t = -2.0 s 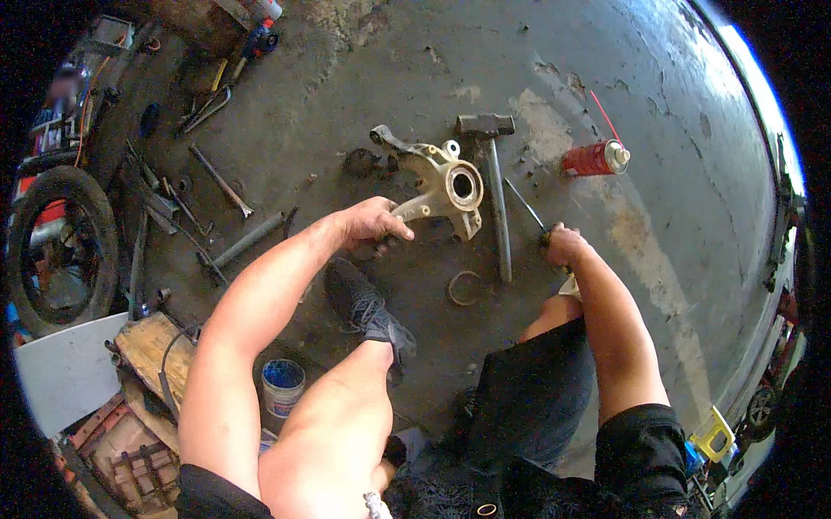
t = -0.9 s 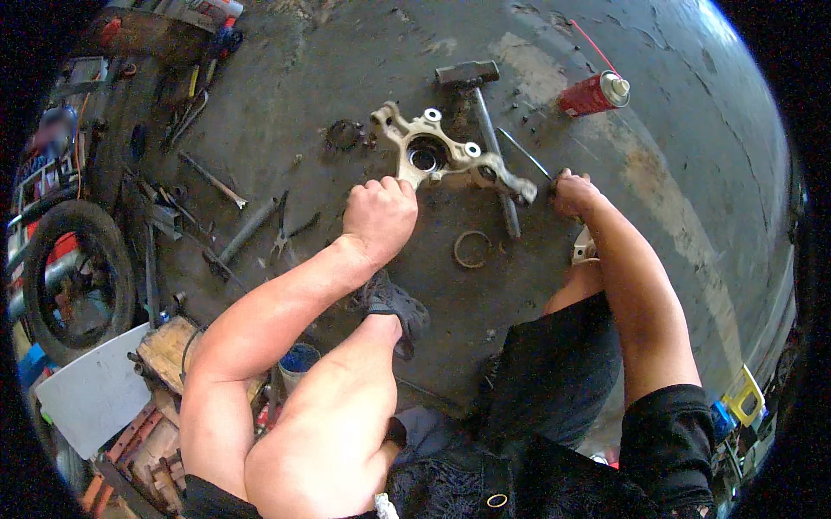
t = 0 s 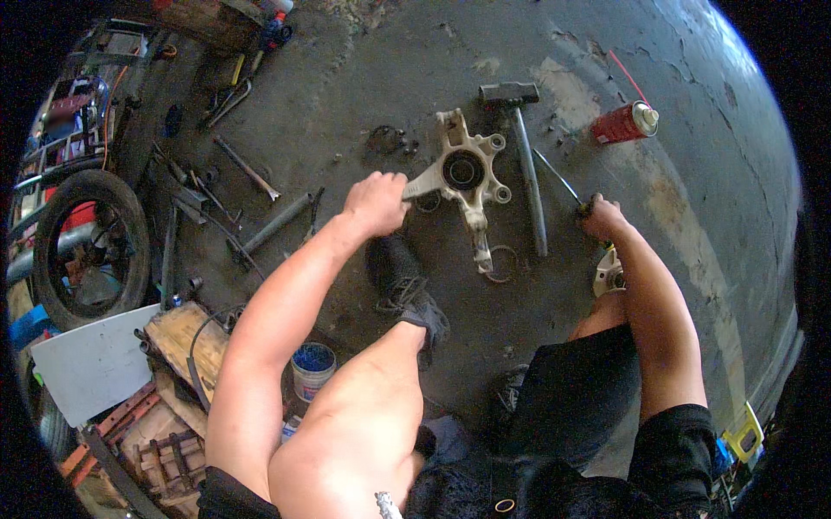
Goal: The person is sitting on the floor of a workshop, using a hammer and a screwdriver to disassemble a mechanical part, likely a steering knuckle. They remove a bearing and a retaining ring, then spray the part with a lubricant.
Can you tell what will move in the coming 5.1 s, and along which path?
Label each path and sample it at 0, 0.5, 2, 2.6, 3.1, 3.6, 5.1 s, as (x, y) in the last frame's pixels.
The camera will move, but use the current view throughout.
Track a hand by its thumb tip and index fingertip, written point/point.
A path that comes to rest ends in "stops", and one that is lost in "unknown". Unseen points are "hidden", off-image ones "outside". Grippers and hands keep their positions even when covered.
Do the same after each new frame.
black ball bearing cage: (386, 139) (386, 139) (386, 139) (386, 139) (386, 139) (384, 140) (362, 158)
left hand: (406, 206)/(398, 190) (406, 209)/(399, 198) (452, 186)/(437, 156) (449, 181)/(453, 167) (452, 192)/(464, 174) (385, 149)/(386, 140) (361, 143)/(373, 143)
right hand: (579, 221)/(597, 203) (486, 238)/(514, 226) (447, 261)/(469, 249) (451, 264)/(478, 250) (452, 259)/(479, 250) (532, 208)/(545, 220) (557, 199)/(566, 226)

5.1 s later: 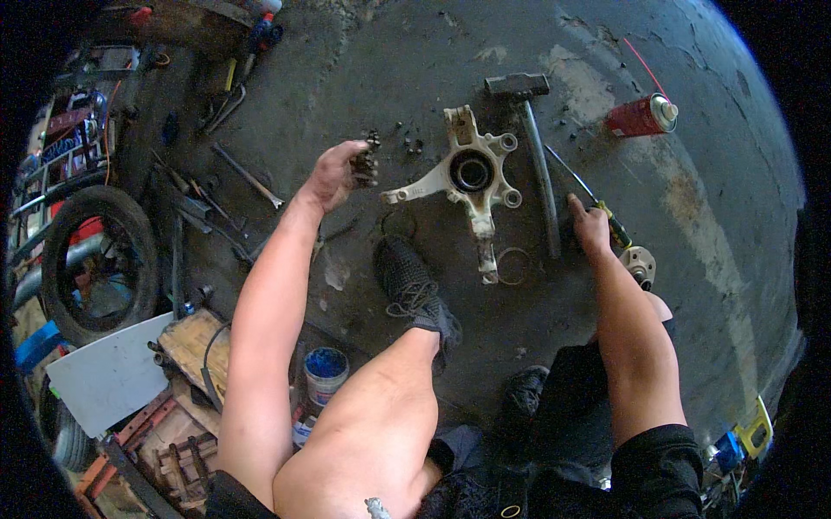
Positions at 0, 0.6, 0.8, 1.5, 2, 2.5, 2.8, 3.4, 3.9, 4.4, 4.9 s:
black ball bearing cage: (365, 161) (363, 162) (373, 168) (481, 248) (505, 221) (485, 200) (484, 204) (465, 210) (377, 217) (363, 219) (349, 209)
left hand: (362, 147)/(375, 145) (335, 156)/(380, 157) (344, 160)/(383, 162) (451, 209)/(465, 218) (367, 149)/(360, 140) (456, 188)/(455, 179) (453, 190)/(453, 188) (442, 203)/(438, 194) (360, 214)/(362, 199) (343, 221)/(347, 216) (331, 211)/(334, 206)
right hand: (570, 195)/(580, 222) (554, 185)/(564, 194) (513, 190)/(524, 177) (499, 248)/(500, 242) (520, 223)/(520, 226) (511, 203)/(505, 203) (505, 199)/(500, 205) (486, 211)/(483, 208) (510, 199)/(520, 201) (469, 181)/(483, 155) (416, 156)/(420, 156)

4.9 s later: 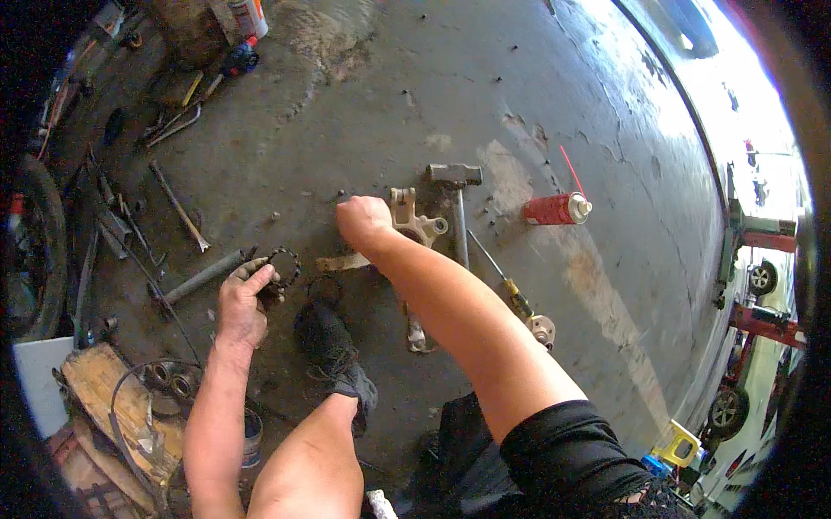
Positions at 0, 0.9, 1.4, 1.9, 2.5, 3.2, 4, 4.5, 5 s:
black ball bearing cage: (282, 267) (319, 270) (312, 280) (289, 275) (305, 270) (274, 280) (271, 273) (284, 271) (277, 279)
left hand: (265, 267)/(266, 261) (306, 272)/(299, 261) (295, 280)/(292, 272) (276, 274)/(274, 264) (294, 272)/(290, 261) (256, 281)/(257, 277) (256, 276)/(253, 272) (273, 275)/(266, 274) (263, 278)/(261, 272)
right hand: (345, 224)/(347, 225) (339, 279)/(347, 276) (348, 286)/(340, 270) (345, 194)/(346, 181) (311, 259)/(313, 245) (347, 203)/(351, 194) (299, 303)/(307, 293) (291, 314)/(295, 294) (334, 313)/(330, 275)

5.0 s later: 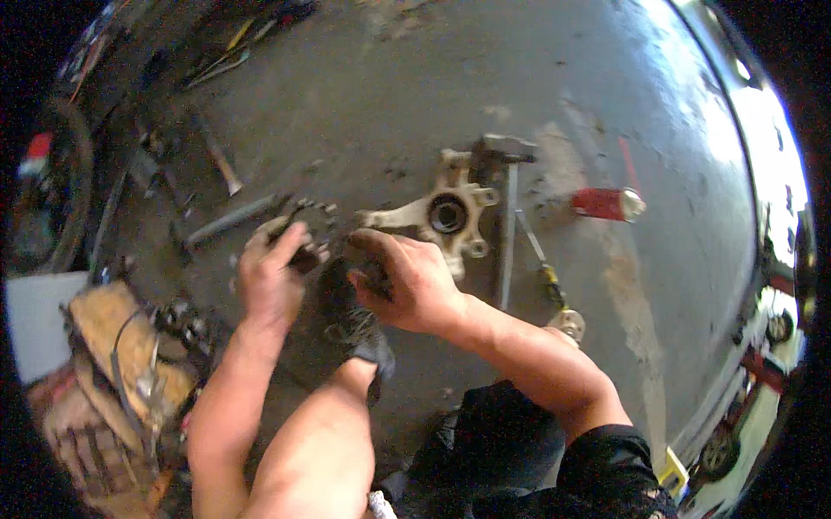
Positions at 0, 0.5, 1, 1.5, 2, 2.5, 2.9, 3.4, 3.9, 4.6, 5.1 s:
black ball bearing cage: (312, 228) (339, 165) (382, 126) (382, 122) (401, 118) stops
small steel bearing ball: hidden outside outside outside outside (511, 7) hidden hidden hidden hidden hidden
left hand: (296, 226)/(295, 220) (330, 158)/(324, 155) (376, 122)/(370, 119) (370, 116)/(351, 109) (467, 4)/outside (497, 14)/(500, 10) (546, 65)/(551, 64) (567, 27)/(559, 24) (580, 44)/(579, 31) (569, 52)/(561, 47) (365, 83)/(355, 84)
right hand: (369, 272)/(370, 231) (553, 229)/(558, 226) (551, 234)/(556, 228) (543, 236)/(552, 227) (527, 256)/(540, 237) (520, 269)/(521, 255) (519, 265)/(518, 254) (523, 252)/(517, 245) (545, 258)/(533, 239) (512, 264)/(514, 248) (547, 245)/(554, 235)

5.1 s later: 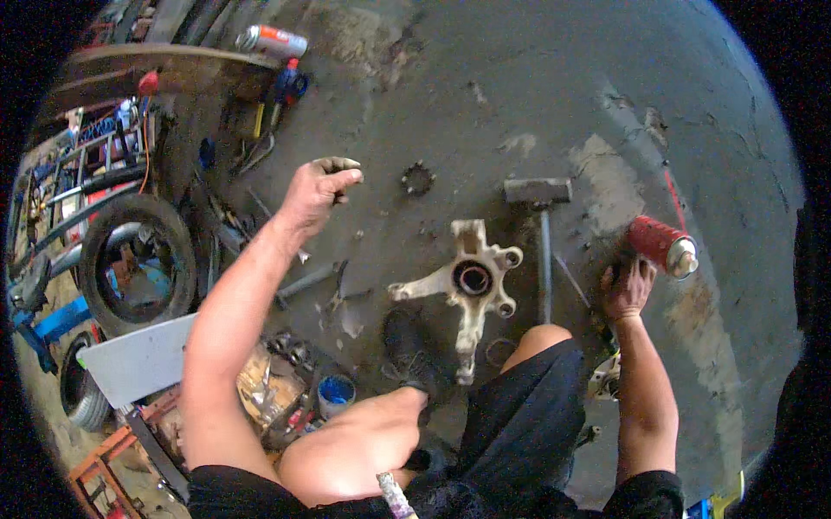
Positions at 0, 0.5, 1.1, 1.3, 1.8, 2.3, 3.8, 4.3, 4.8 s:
left hand: (360, 171)/(359, 166) (402, 169)/(394, 165) (407, 177)/(399, 173) (408, 176)/(399, 172) (390, 168)/(386, 164) (422, 184)/(414, 180) (433, 191)/(422, 184) stops

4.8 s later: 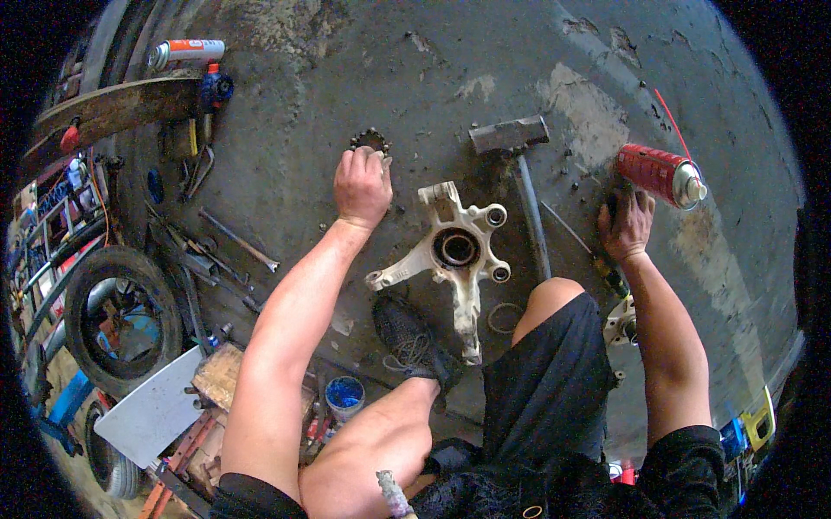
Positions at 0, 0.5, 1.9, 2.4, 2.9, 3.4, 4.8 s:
left hand: (387, 161)/(379, 157) (386, 161)/(375, 153) (348, 139)/(355, 127) (379, 140)/(371, 135) (378, 137)/(373, 137) (368, 135)/(364, 135) (319, 98)/(322, 88)

